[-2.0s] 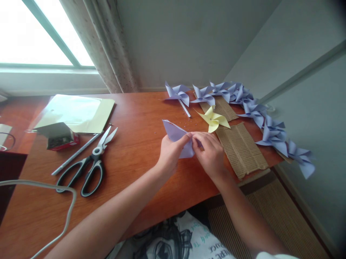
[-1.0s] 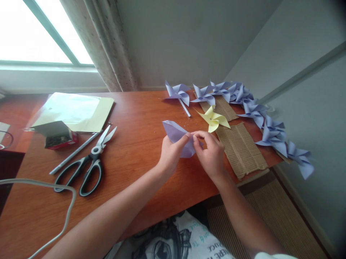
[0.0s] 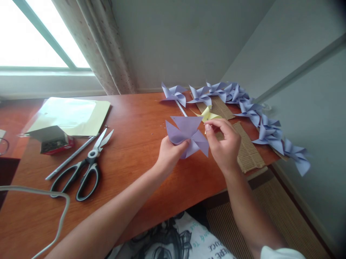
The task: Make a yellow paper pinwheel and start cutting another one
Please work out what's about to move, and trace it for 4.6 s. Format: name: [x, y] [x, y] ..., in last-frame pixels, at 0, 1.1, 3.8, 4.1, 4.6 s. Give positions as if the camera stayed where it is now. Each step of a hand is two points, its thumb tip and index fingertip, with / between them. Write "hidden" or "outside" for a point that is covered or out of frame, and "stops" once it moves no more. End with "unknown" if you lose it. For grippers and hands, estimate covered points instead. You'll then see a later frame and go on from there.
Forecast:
purple paper pinwheel: [188, 135] [187, 140] [197, 138] [188, 136] [183, 135]
small metal pin: [206, 126] [190, 140] hidden [229, 138] [189, 137]
left hand: [192, 141]/[189, 138] [192, 142]/[189, 139] [195, 139]/[193, 135] [188, 135]/[185, 133] [188, 136]/[185, 135]
right hand: [207, 128]/[203, 124] [193, 138]/[192, 140] [204, 140]/[203, 136] [226, 138]/[227, 136] [193, 139]/[190, 140]

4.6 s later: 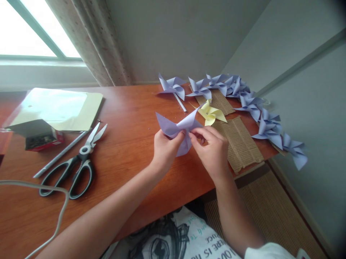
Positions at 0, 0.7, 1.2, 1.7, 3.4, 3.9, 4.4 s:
purple paper pinwheel: [181, 129] [185, 132] [194, 133] [210, 133] [232, 83] [228, 86] [230, 87]
left hand: [187, 131]/[183, 129] [191, 133]/[187, 130] [201, 134]/[195, 133] [216, 134]/[209, 133] [231, 84]/[226, 80] [226, 85]/[222, 81] [227, 87]/[224, 84]
right hand: [192, 134]/[189, 135] [195, 134]/[191, 134] [203, 134]/[202, 135] [214, 134]/[216, 127] [233, 93]/[233, 96] [221, 103]/[226, 101] [223, 98]/[223, 97]

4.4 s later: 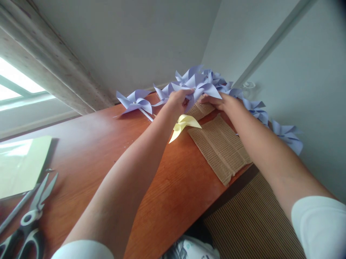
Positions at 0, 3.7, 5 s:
purple paper pinwheel: [198, 89] [206, 89] [205, 88]
cardboard strip with pinwheels attached: [199, 108] [206, 100] [205, 101]
left hand: [195, 91]/[191, 88] [204, 93]/[197, 92] [204, 91]/[194, 92]
right hand: [198, 101]/[198, 99] [216, 81]/[213, 89] [213, 81]/[210, 86]

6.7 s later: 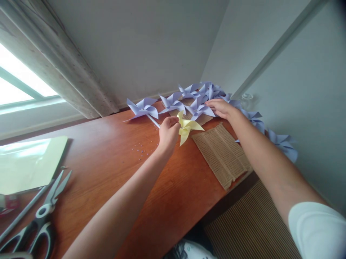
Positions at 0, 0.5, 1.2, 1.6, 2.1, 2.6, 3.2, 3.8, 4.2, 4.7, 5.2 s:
yellow square paper sheet: hidden hidden hidden hidden hidden hidden hidden hidden [19, 165] [25, 165] [2, 166]
left hand: [180, 126]/[180, 120] [176, 125]/[177, 119] [143, 170]/[146, 164] [92, 216]/[98, 206] [93, 229]/[98, 222] [18, 223]/[26, 215] [30, 197]/[32, 195] [57, 162]/[52, 160] [51, 160]/[46, 162] [55, 156]/[47, 161] [43, 153]/[43, 157]

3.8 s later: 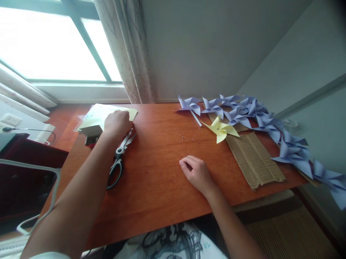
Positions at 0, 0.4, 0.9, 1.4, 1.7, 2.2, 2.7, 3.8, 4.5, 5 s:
yellow square paper sheet: hidden [115, 116] [118, 116] [121, 111] [161, 157] [164, 182] [165, 178] [161, 183] [164, 186] [172, 198]
left hand: [131, 122]/[127, 120] [129, 119]/[124, 120] [133, 117]/[124, 119] [139, 110]/[133, 114] [165, 175]/[168, 179] [154, 206]/[162, 201] [154, 200]/[158, 199] [177, 212]/[171, 187] [172, 209]/[169, 186] [170, 179]/[169, 183]
right hand: [182, 162]/[181, 169] [182, 162]/[182, 170] [182, 162]/[182, 170] [182, 162]/[181, 169] [189, 158]/[185, 157] [187, 166]/[182, 165] [181, 203]/[177, 189] [166, 173]/[160, 164] [169, 171]/[167, 173] [176, 179]/[176, 182]

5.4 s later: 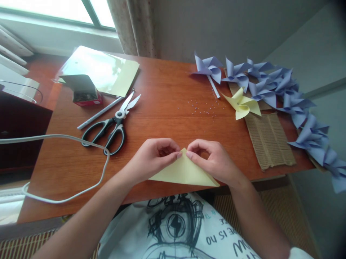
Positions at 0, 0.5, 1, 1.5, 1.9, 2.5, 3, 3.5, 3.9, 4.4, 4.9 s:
yellow square paper sheet: [183, 170] [181, 171] [182, 171] [183, 170] [183, 170] [183, 170] [182, 169] [177, 142] stops
left hand: [186, 156]/[181, 159] [184, 156]/[179, 158] [184, 155]/[180, 158] [184, 155]/[179, 158] [183, 157]/[179, 158] [183, 158]/[179, 158] [181, 152]/[179, 157] [189, 172]/[191, 154] [192, 173]/[189, 150] stops
right hand: [187, 154]/[187, 157] [186, 152]/[184, 156] [186, 152]/[184, 155] [186, 152]/[184, 155] [186, 152]/[184, 155] [186, 152]/[184, 155] [185, 150]/[183, 153] [180, 124]/[178, 127] [179, 124]/[177, 127] [179, 124]/[178, 128] [181, 124]/[179, 124]

